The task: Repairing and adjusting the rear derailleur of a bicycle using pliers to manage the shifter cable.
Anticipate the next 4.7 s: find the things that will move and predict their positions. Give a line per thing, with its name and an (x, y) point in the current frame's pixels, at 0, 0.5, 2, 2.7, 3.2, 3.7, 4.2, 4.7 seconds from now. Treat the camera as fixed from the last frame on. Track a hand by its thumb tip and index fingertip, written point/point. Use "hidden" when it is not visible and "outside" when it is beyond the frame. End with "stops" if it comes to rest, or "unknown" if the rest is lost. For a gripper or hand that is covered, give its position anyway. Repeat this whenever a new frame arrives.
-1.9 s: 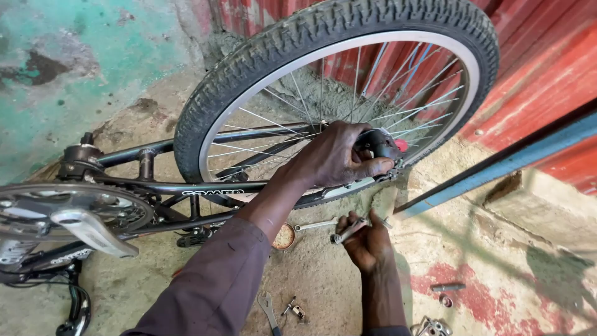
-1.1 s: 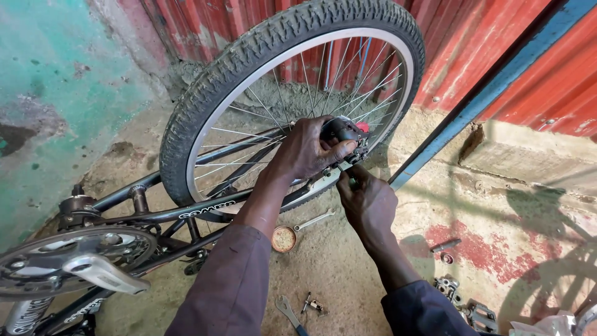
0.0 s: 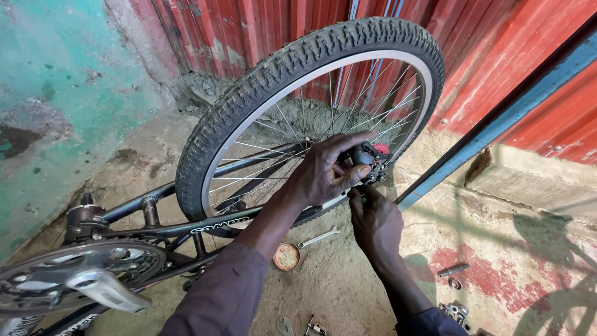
folding hex key multi-tool: (359, 195) (358, 194) (360, 219) (366, 222) (357, 194) (368, 227) (370, 223) (365, 225)
right hand: (354, 194)/(355, 195) (358, 192)/(350, 198) (356, 194)/(352, 197) (364, 188)/(352, 196) (347, 198)/(349, 203) (362, 186)/(347, 202) (365, 189)/(362, 188) (369, 190)/(354, 207)

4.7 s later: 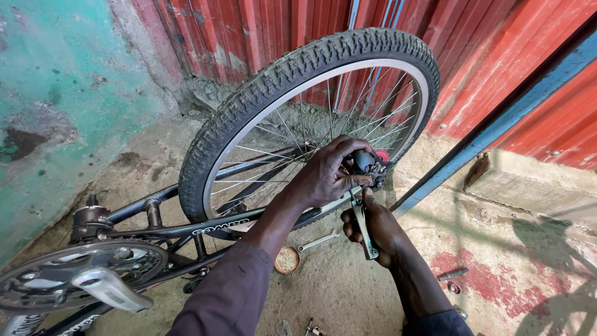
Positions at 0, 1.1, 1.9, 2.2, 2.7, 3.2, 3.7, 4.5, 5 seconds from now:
left hand: (371, 176)/(372, 146) (370, 173)/(368, 145) (368, 171)/(369, 139) (365, 163)/(370, 138) (358, 159)/(375, 133) (355, 159)/(379, 129) stops
right hand: (367, 194)/(352, 211) (353, 196)/(348, 206) (350, 193)/(339, 205) (349, 191)/(342, 199) (350, 192)/(344, 194) (353, 190)/(352, 192) (353, 188)/(348, 195) (352, 199)/(350, 200) (353, 192)/(341, 196)

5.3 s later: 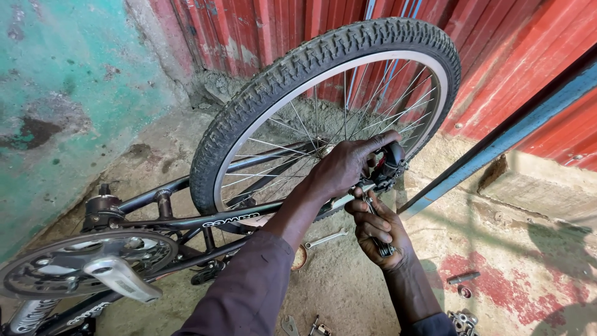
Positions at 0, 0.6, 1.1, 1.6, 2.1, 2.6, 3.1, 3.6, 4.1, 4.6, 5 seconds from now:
folding hex key multi-tool: (377, 229) (369, 230) (372, 223) (380, 227) (376, 234) (377, 225) (375, 225) (365, 202) (373, 223) (373, 224) (363, 223)
right hand: (371, 193)/(361, 187) (359, 199)/(359, 200) (367, 189)/(354, 200) (375, 188)/(356, 190) (375, 192)/(369, 188) (378, 188)/(361, 210) (356, 214)/(368, 209) (361, 204)/(367, 197) (375, 196)/(362, 200) (378, 199)/(364, 198) (380, 195)/(356, 194)

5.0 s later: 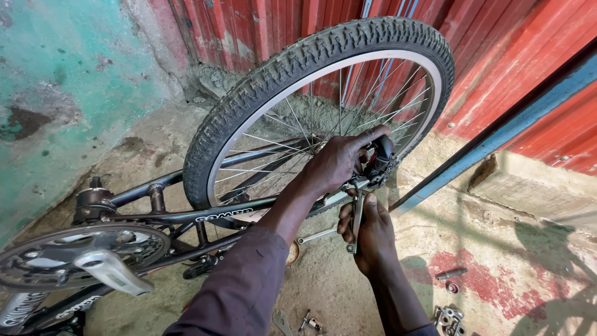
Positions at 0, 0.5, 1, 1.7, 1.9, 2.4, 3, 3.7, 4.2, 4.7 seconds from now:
folding hex key multi-tool: (357, 220) (366, 232) (364, 206) (372, 229) (369, 232) (370, 203) (364, 198) (340, 221) (365, 237) (365, 202)
right hand: (374, 193)/(351, 192) (370, 185)/(364, 188) (344, 197)/(357, 200) (373, 182)/(366, 187) (380, 192)/(361, 198) (366, 196)/(366, 196) (358, 191)/(358, 199) (364, 187)/(362, 185) (370, 206)/(351, 203) (359, 193)/(365, 201)

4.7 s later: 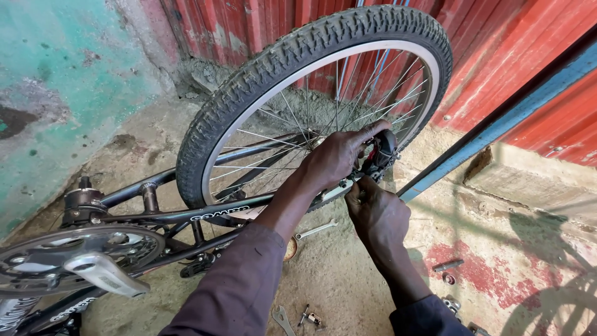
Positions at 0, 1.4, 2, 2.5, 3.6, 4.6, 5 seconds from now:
folding hex key multi-tool: (360, 196) (365, 193) (356, 220) (362, 190) (360, 203) (380, 188) (373, 193)
black rear derailleur with red pulley: (381, 151) (381, 151) (381, 151) (380, 151) (382, 153) (387, 157) (381, 173)
left hand: (359, 151)/(383, 116) (358, 152)/(384, 118) (360, 152)/(385, 120) (359, 150)/(386, 117) (358, 152)/(385, 118) (361, 149)/(395, 126) (343, 192)/(330, 172)
right hand: (354, 187)/(360, 195) (358, 189)/(354, 209) (361, 196)/(347, 216) (359, 192)/(370, 202) (357, 187)/(349, 213) (381, 185)/(368, 194) (377, 191)/(361, 205)

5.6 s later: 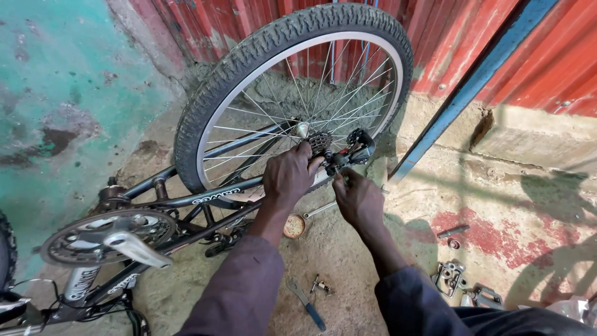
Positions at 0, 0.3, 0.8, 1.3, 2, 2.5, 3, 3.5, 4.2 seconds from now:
folding hex key multi-tool: (341, 177) (332, 168) hidden hidden (321, 187) (340, 188) (367, 139) (364, 155) (361, 174)
black rear derailleur with red pulley: (356, 148) (356, 148) (356, 148) (356, 148) (356, 148) (356, 148) (352, 131) (318, 132) (321, 134)
right hand: (335, 177)/(339, 182) (332, 170)/(336, 170) (335, 166)/(338, 170) (327, 163)/(328, 170) (333, 161)/(328, 170) (350, 154)/(352, 156) (338, 146)/(355, 121) (322, 152)/(322, 114) (351, 176)/(355, 170)

